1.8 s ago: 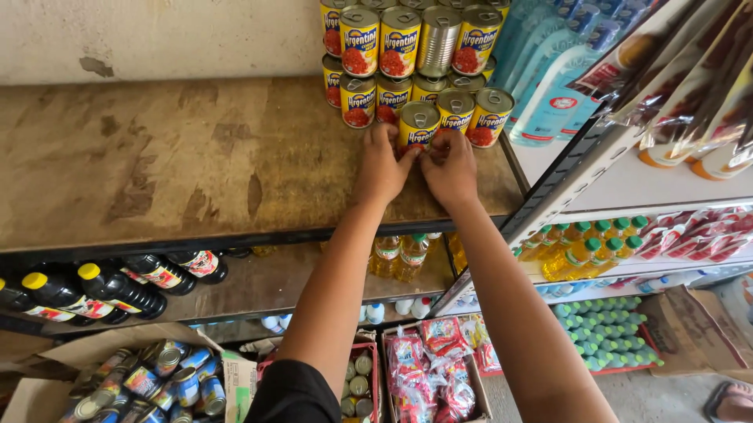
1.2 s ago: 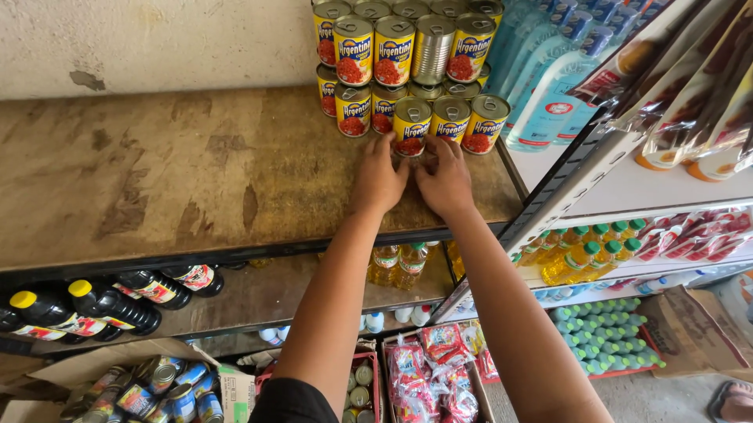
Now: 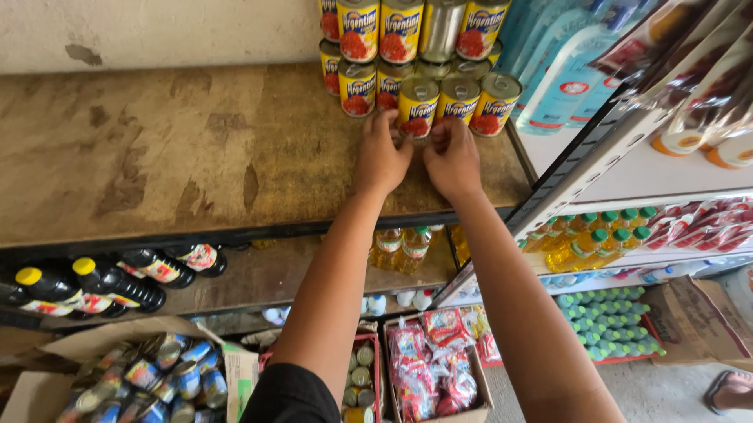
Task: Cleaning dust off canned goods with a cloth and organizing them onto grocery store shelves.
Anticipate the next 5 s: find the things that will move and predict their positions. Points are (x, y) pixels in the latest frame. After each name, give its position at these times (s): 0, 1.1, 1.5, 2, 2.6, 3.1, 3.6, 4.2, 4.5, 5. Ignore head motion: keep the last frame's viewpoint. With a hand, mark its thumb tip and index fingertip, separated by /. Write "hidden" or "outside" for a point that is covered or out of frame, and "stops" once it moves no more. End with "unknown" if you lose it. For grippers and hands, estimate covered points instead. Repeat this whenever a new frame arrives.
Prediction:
small whitish cloth: hidden hidden hidden hidden (324, 413) (335, 412) (334, 393) (343, 406) outside outside
left hand: (409, 140)/(393, 114) (313, 375)/(309, 346) outside/(297, 410) (298, 415)/(304, 402) (319, 385)/(299, 394) (326, 409)/(304, 417) outside/(311, 401) (327, 414)/(334, 398) (308, 420)/(313, 404) (312, 420)/(319, 405)
right hand: (426, 146)/(435, 133) (318, 386)/(303, 374) outside/(299, 420) (323, 397)/(314, 390) outside/(328, 405) (340, 414)/(339, 407) (341, 398)/(337, 393) (346, 404)/(341, 404) outside outside

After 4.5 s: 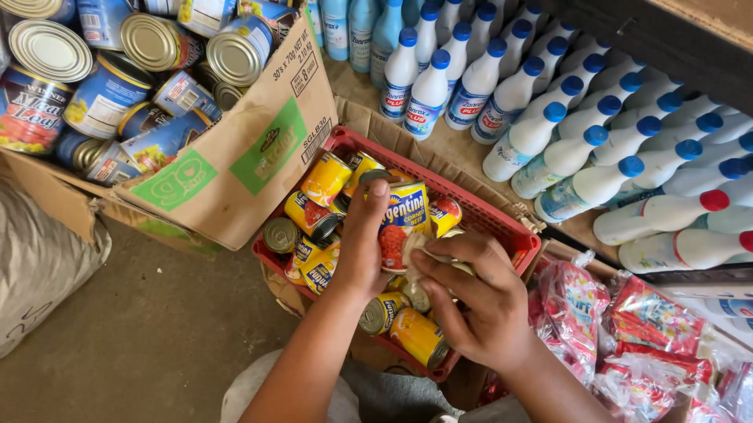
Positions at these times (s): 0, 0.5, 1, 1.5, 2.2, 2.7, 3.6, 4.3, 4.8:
yellow Argentina corned beef can: (402, 226) (406, 232) (415, 236) (413, 234) (437, 256) (440, 249) (429, 235) stops
small whitish cloth: (418, 250) (418, 263) (427, 259) (430, 263) (452, 248) (454, 250) (443, 254) (438, 262) (440, 262)
left hand: (375, 188)/(395, 182) (382, 195)/(400, 197) (384, 193)/(404, 196) (390, 190)/(399, 197) (418, 213)/(418, 211) (432, 210)/(422, 205) (409, 196)/(409, 191) (422, 204)/(421, 184) (413, 198)/(427, 188)
right hand: (425, 284)/(417, 257) (433, 276)/(420, 259) (430, 276)/(427, 265) (429, 279)/(430, 266) (458, 254)/(461, 245) (461, 257)/(463, 251) (446, 266)/(449, 259) (439, 266)/(439, 261) (439, 272)/(444, 264)

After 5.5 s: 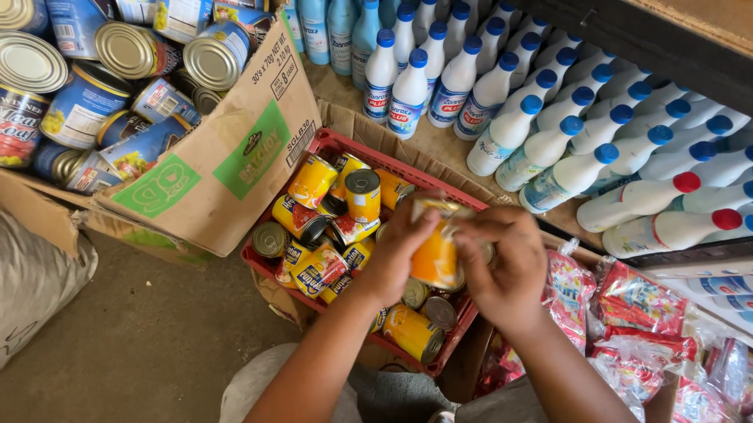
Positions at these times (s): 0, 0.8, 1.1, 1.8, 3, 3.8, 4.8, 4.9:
yellow Argentina corned beef can: (438, 244) (433, 240) (429, 238) (437, 243) (436, 242) (409, 222) stops
small whitish cloth: (454, 226) (455, 229) (446, 234) (462, 213) (465, 221) (428, 247) (436, 238) (426, 246)
left hand: (424, 211)/(437, 196) (422, 214)/(432, 189) (410, 199)/(443, 188) (435, 223)/(430, 206) (452, 225)/(432, 189) (394, 191)/(403, 177) (410, 200)/(412, 187) (388, 188)/(405, 182)
right hand: (458, 236)/(462, 230) (460, 244)/(460, 236) (447, 244)/(450, 239) (474, 217)/(470, 215) (472, 224)/(472, 219) (438, 254)/(431, 247) (445, 243)/(442, 238) (432, 254)/(427, 250)

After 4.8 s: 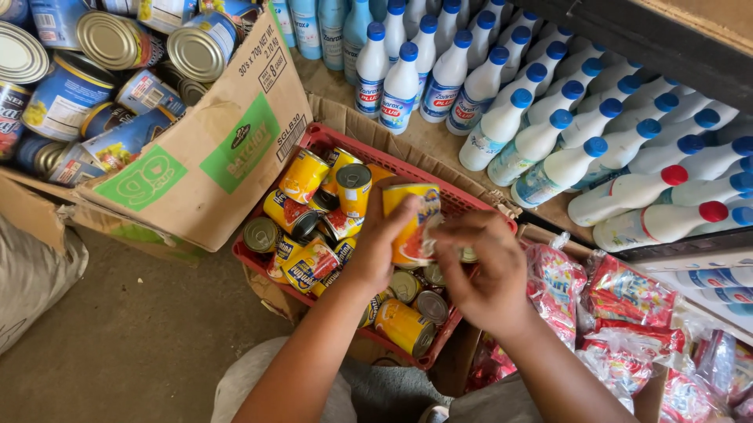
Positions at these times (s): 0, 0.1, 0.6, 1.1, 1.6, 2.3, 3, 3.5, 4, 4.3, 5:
yellow Argentina corned beef can: (412, 224) (408, 222) (412, 216) (423, 232) (436, 247) (427, 242) (408, 222) (421, 230) (435, 241) (433, 244) (439, 246)
small whitish cloth: (431, 235) (421, 243) (427, 237) (449, 225) (463, 215) (450, 219) (433, 242) (435, 236) (462, 223) (454, 224) (475, 210)
left hand: (406, 197)/(408, 184) (383, 185)/(401, 179) (400, 192)/(404, 170) (434, 223)/(420, 181) (430, 224)/(443, 199) (420, 211)/(434, 193) (394, 198)/(408, 170) (406, 205)/(421, 178) (435, 226)/(439, 188) (418, 211)/(435, 193) (442, 231)/(443, 189)
right hand: (440, 240)/(437, 235) (427, 251)/(422, 247) (434, 247)/(428, 241) (450, 232)/(452, 220) (467, 225)/(467, 215) (452, 231)/(453, 223) (440, 251)/(438, 240) (440, 249)/(438, 237) (469, 238)/(464, 223) (454, 237)/(451, 225) (478, 220)/(477, 206)

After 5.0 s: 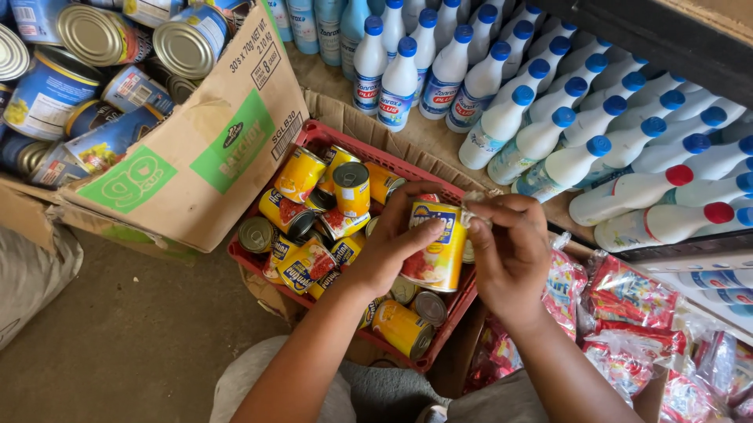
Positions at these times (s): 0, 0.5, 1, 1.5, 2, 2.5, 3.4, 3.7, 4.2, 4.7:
yellow Argentina corned beef can: (434, 244) (430, 238) (431, 239) (429, 235) (425, 231) (424, 226) (439, 238) (423, 214) (420, 229) (416, 214)
small whitish cloth: (469, 208) (460, 206) (464, 213) (456, 212) (446, 225) (423, 244) (468, 211) (436, 234) (427, 245) (435, 233)
left hand: (436, 230)/(438, 187) (420, 211)/(434, 186) (432, 229)/(434, 185) (412, 206)/(433, 188) (430, 225)/(424, 179) (405, 193)/(423, 180) (432, 218)/(435, 188) (429, 209)/(408, 173) (404, 193)/(410, 188) (414, 191)/(412, 176)
right hand: (472, 218)/(471, 203) (463, 218)/(460, 207) (466, 225)/(461, 212) (461, 222)/(457, 209) (448, 232)/(447, 220) (423, 252)/(424, 244) (476, 217)/(472, 207) (439, 238)/(436, 227) (427, 255)/(426, 246) (436, 243)/(435, 231)

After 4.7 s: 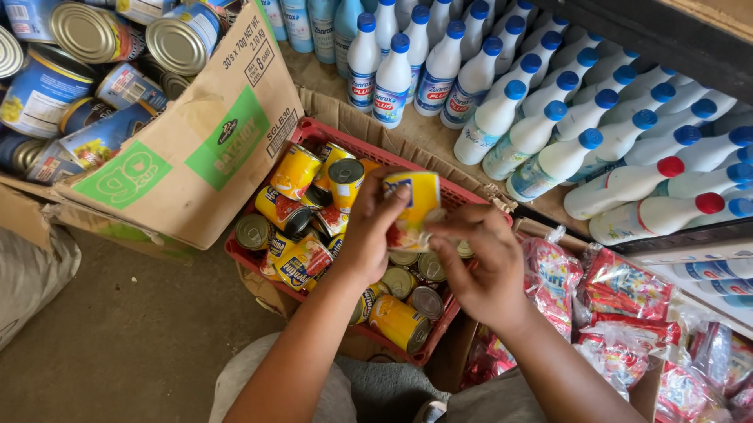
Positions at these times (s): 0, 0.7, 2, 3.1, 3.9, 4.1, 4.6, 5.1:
yellow Argentina corned beef can: (412, 210) (420, 217) (410, 201) (432, 228) (433, 219) (442, 234) (438, 223) (439, 224)
small whitish cloth: (431, 228) (423, 235) (415, 253) (443, 226) (446, 219) (458, 209) (445, 220) (440, 226)
left hand: (409, 187)/(407, 172) (405, 190)/(410, 207) (420, 194)/(390, 166) (427, 235)/(463, 192) (416, 237)/(441, 179) (435, 254)/(459, 194) (421, 240)/(449, 182) (420, 243)/(452, 185)
right hand: (431, 238)/(430, 226) (430, 240)/(426, 234) (438, 248)/(430, 252) (448, 231)/(444, 223) (460, 226)/(450, 223) (473, 215)/(461, 216) (456, 224)/(453, 210) (442, 232)/(440, 226)

